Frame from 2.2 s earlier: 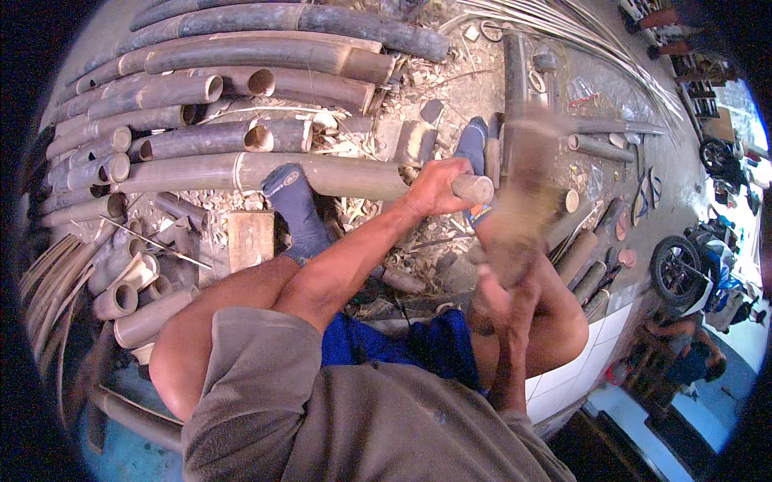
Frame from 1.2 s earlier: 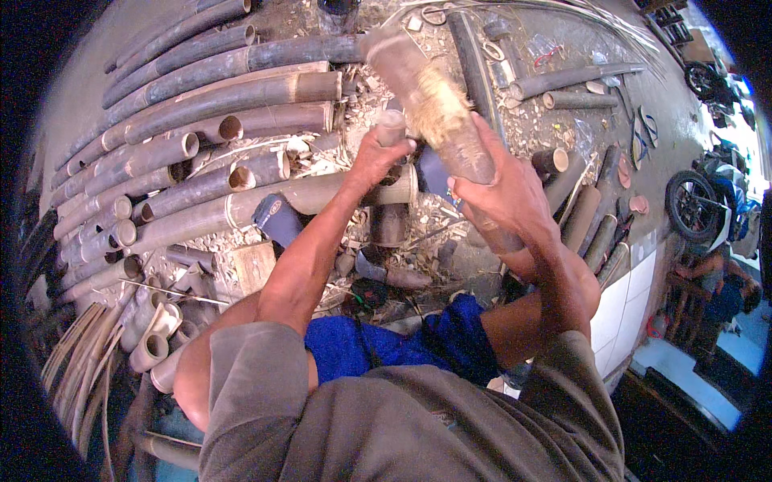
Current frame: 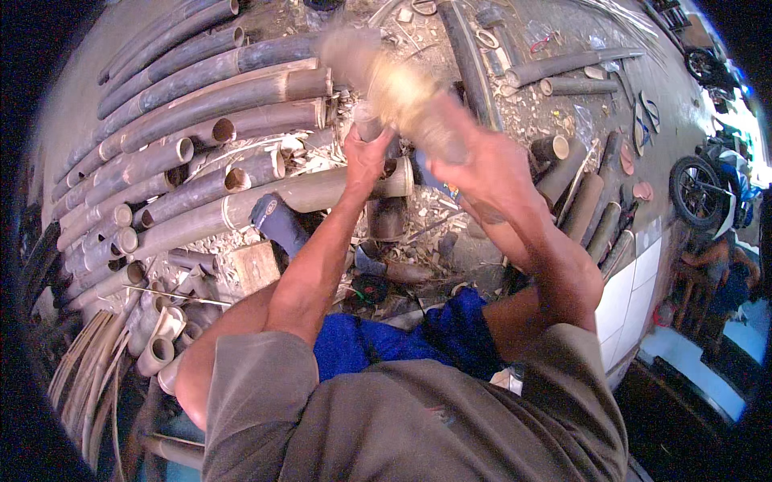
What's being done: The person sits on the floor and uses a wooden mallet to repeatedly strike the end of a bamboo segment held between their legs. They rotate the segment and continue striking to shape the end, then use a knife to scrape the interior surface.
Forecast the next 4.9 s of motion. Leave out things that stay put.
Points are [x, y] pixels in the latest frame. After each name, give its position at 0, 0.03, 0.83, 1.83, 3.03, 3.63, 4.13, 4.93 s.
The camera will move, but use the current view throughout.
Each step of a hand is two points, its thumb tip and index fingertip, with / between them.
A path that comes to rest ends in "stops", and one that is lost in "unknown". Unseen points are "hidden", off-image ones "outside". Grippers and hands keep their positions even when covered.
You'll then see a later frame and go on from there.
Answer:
wooden mallet: [408, 102] [401, 102] [599, 136] [519, 177] [519, 177] [519, 177] hidden hidden
wooden-handled chisel: [368, 130] [368, 130] [375, 108] [346, 114] stops
dark bamboo pole with a yellow scar: [469, 75] [469, 75] [469, 75] [469, 75] [469, 75] [469, 75] [474, 76] [426, 65]
left hand: [391, 124]/[380, 115] [393, 124]/[382, 114] [395, 106]/[386, 109] [363, 199]/[348, 160] [350, 197]/[345, 154] [351, 200]/[345, 158] [356, 201]/[347, 159] [374, 100]/[367, 78]
right hand: [443, 150]/[464, 79] [442, 154]/[456, 84] [589, 203]/[625, 157] [525, 278]/[540, 266] [490, 291]/[498, 287] [578, 190]/[572, 198] [470, 163]/[489, 153] [415, 213]/[447, 183]

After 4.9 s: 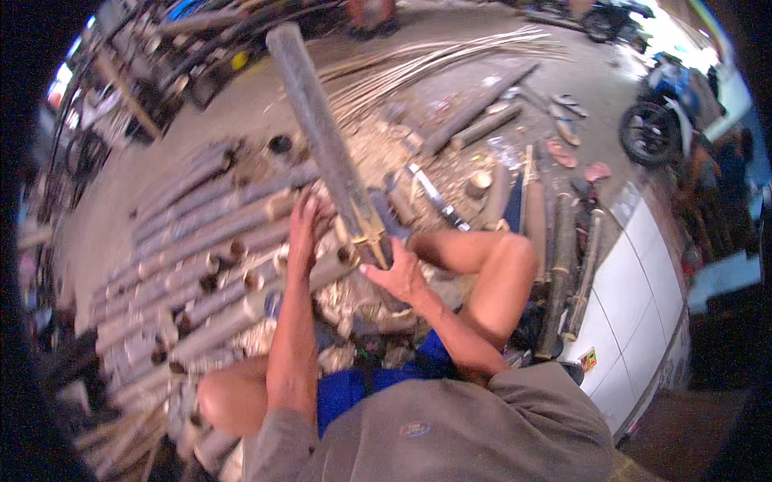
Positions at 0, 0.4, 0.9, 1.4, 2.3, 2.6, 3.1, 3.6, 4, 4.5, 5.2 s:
dark bamboo pole with a yellow scar: [335, 169] [268, 195] [275, 192] [320, 172] [315, 178] [316, 176] [381, 355] [433, 282] [327, 143] [297, 158] [257, 190]
left hand: [312, 199]/[312, 192] [265, 178]/[248, 175] [283, 183]/[256, 176] [353, 194]/[305, 173] [357, 199]/[306, 172] [359, 197]/[307, 171] [406, 297]/[374, 266] [398, 286]/[366, 253] [365, 208]/[322, 180] [351, 217]/[315, 190] [201, 159]/[229, 146]
right hand: [367, 267]/[385, 240] [391, 304]/[398, 272] [405, 320]/[410, 297] [394, 308]/[398, 289] [496, 242]/[498, 175] [474, 214]/[468, 151] outside [403, 328]/[405, 284] [283, 173]/[298, 127] [261, 184]/[281, 129] [326, 269]/[329, 200]

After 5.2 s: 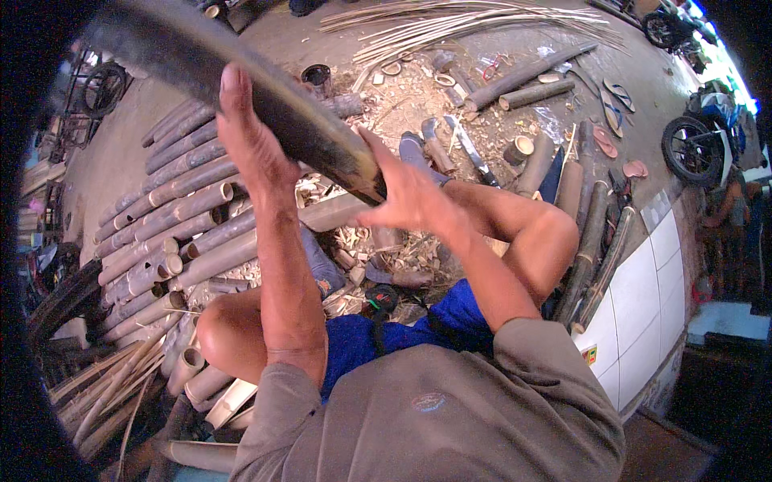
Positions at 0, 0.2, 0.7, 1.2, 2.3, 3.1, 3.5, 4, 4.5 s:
long pale bamboo pole with a side hole: [247, 246] [247, 246] [268, 238] stops
dark bamboo pole with a yellow scar: [289, 114] [387, 125] [447, 108] [434, 112] [440, 121] stops
short curved carving knife: [397, 277] [397, 277] [397, 277] [397, 277] [396, 282] [394, 236] [387, 235] [357, 215] [350, 201]
left hand: [229, 73]/[264, 63] [353, 65]/[337, 64] [366, 230]/[349, 198] [365, 228]/[348, 197] [366, 227]/[349, 195] [372, 228]/[356, 196] [369, 228]/[362, 190] [366, 213]/[361, 192] [368, 205]/[356, 195]
right hand: [355, 210]/[369, 135] [392, 216]/[409, 178] [460, 144]/[480, 132] [438, 157]/[448, 147] [403, 289]/[405, 273] [397, 252]/[405, 243] [381, 252]/[390, 250] [350, 212]/[353, 219] [357, 183]/[346, 188]

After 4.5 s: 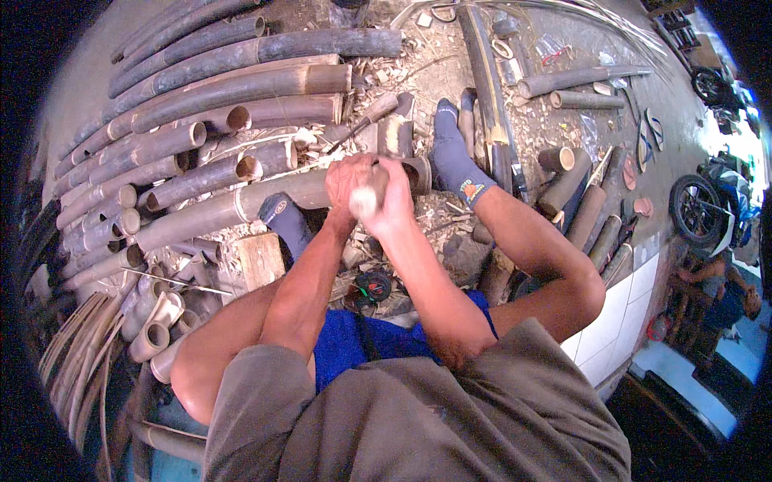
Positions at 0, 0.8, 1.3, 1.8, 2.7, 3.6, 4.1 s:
short curved carving knife: [375, 184] [439, 203] [447, 181] [417, 217] [428, 205] [372, 172] [399, 288]
left hand: [384, 175]/[370, 157] [416, 183]/[375, 163] [412, 173]/[378, 166] [384, 202]/[369, 160] [387, 203]/[368, 169] [369, 185]/[365, 166] [383, 201]/[371, 157]
right hand: [384, 155]/[367, 155] [423, 209]/[423, 212] [433, 196]/[438, 198] [406, 228]/[412, 219] [411, 211]/[414, 206] [380, 146]/[367, 149] [389, 287]/[401, 271]

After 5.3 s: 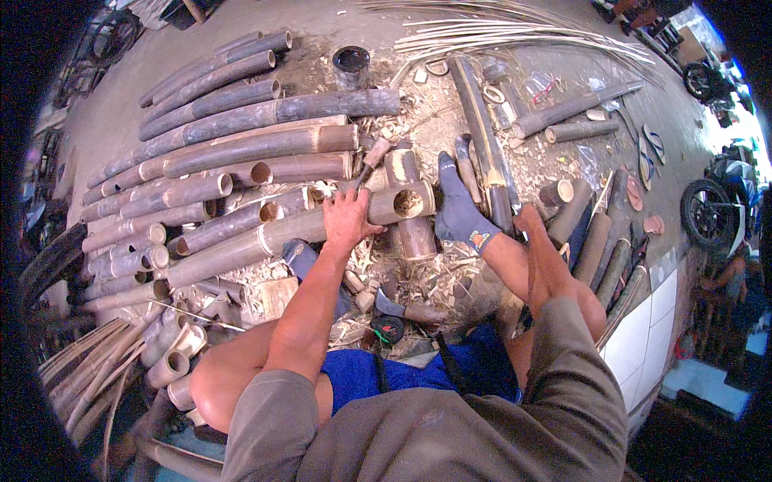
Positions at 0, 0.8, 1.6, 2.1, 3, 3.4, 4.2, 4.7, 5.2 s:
long straight-bladed knife: [515, 202] [425, 235] [414, 233] [414, 232] [413, 227] [416, 224] [414, 230] [415, 212] [415, 230]
left hand: [379, 231]/[365, 194] [400, 204]/[378, 188] [401, 205]/[375, 191] [391, 226]/[379, 189] [393, 227]/[380, 196] [393, 228]/[379, 190] [383, 233]/[371, 199] [388, 227]/[378, 192] [382, 231]/[369, 195]
right hand: [511, 219]/[520, 209] [427, 278]/[439, 249] [420, 285]/[424, 258] [419, 284]/[425, 253] [417, 279]/[423, 250] [424, 277]/[428, 245] [425, 285]/[429, 253] [425, 263]/[428, 231] [425, 282]/[428, 249]

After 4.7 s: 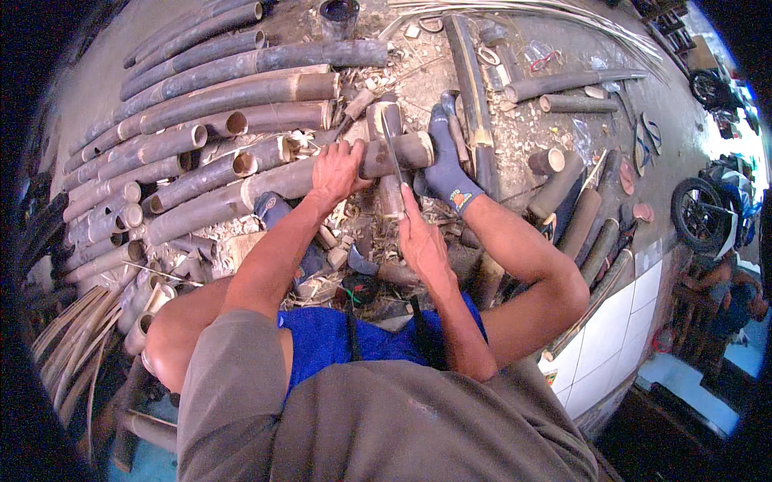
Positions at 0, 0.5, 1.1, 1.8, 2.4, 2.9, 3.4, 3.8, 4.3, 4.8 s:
long straight-bladed knife: [396, 166] [394, 185] [396, 173] [394, 173] [404, 181] [395, 182] [396, 186] [395, 188] [390, 169] [396, 177]
left hand: [367, 182]/[359, 145] [361, 186]/[350, 148] [370, 183]/[358, 147] [366, 184]/[357, 147] [380, 177]/[364, 144] [382, 166]/[363, 144] [366, 190]/[363, 149] [369, 189]/[362, 148] [373, 188]/[363, 145] [376, 190]/[365, 151]
right hand: [403, 221]/[409, 187] [402, 241]/[407, 207] [403, 230]/[411, 196] [399, 227]/[407, 193] [411, 239]/[421, 206] [403, 241]/[410, 207] [399, 243]/[409, 209] [399, 246]/[409, 211] [395, 225]/[406, 190] [399, 233]/[410, 198]

